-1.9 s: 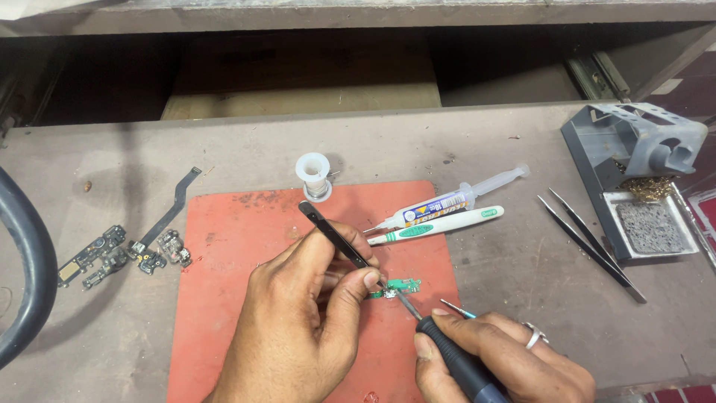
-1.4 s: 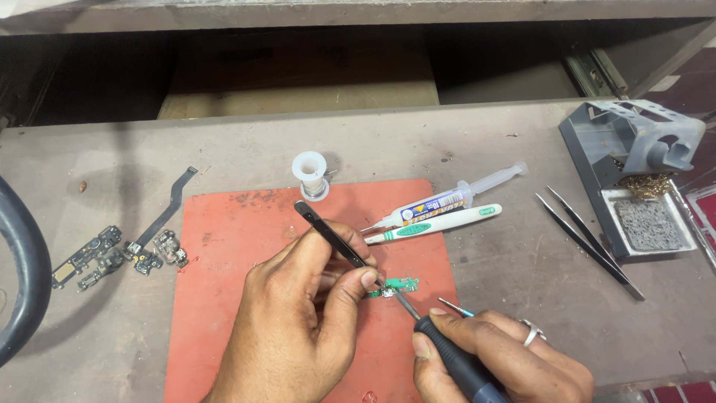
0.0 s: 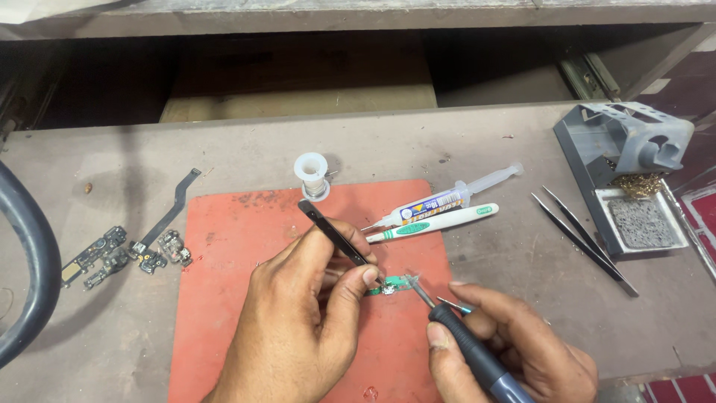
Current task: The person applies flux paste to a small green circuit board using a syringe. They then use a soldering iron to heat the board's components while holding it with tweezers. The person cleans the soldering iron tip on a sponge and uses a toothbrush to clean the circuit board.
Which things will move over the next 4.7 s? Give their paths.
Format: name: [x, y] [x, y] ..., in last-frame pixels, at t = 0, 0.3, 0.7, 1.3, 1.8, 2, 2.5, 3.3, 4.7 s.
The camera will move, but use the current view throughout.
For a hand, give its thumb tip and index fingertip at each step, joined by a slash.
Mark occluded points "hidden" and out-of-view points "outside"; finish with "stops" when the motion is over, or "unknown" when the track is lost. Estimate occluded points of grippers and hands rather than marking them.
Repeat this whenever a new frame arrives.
black tweezers: [339, 241] [328, 239] [280, 228] [346, 269] [377, 297] [383, 318] [378, 307] [366, 302] [376, 263]
soldering iron with blue-black handle: [468, 344] [468, 342] [481, 342] [522, 335] [520, 336] [517, 336] [519, 334] [519, 335] [535, 336]
left hand: [359, 268]/[359, 249] [354, 266]/[355, 246] [316, 257]/[313, 216] [331, 293]/[351, 272] [348, 306]/[365, 284] [356, 302]/[361, 283] [355, 301]/[369, 275] [348, 303]/[371, 269] [366, 274]/[377, 256]
right hand: [442, 328]/[463, 290] [442, 327]/[464, 284] [457, 331]/[463, 300] [494, 328]/[504, 294] [492, 331]/[502, 296] [488, 329]/[499, 295] [490, 328]/[501, 294] [491, 331]/[502, 294] [506, 328]/[515, 295]

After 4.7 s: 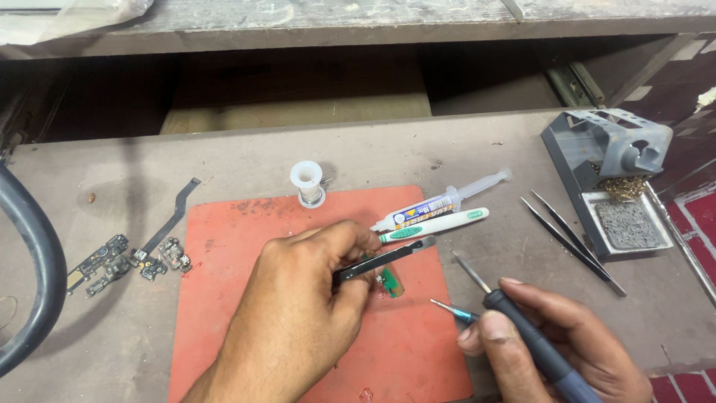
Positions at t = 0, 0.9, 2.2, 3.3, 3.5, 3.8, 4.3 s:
black tweezers: [371, 263] [369, 293] [382, 301] [319, 213] [358, 273] [371, 286] [352, 260]
left hand: [362, 274]/[373, 257] [354, 304]/[371, 273] [368, 306]/[379, 269] [333, 237]/[354, 228] [352, 292]/[368, 264] [365, 301]/[368, 281] [345, 278]/[360, 261]
right hand: [498, 325]/[506, 293] [491, 324]/[500, 292] [486, 328]/[496, 296] stops

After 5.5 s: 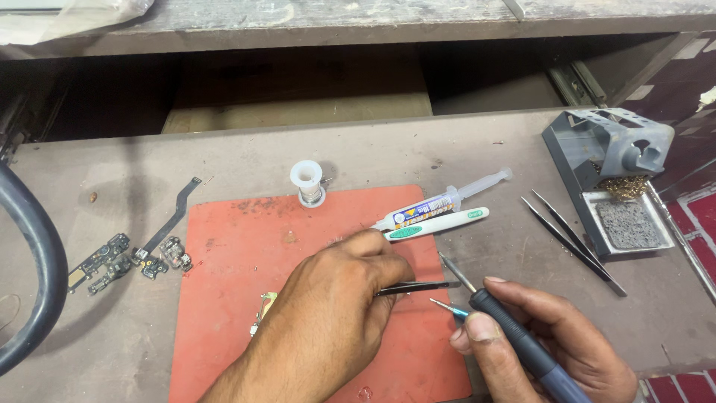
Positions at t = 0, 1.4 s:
black tweezers: [397, 290] [379, 288]
left hand: [377, 299]/[403, 285] [350, 292]/[373, 267]

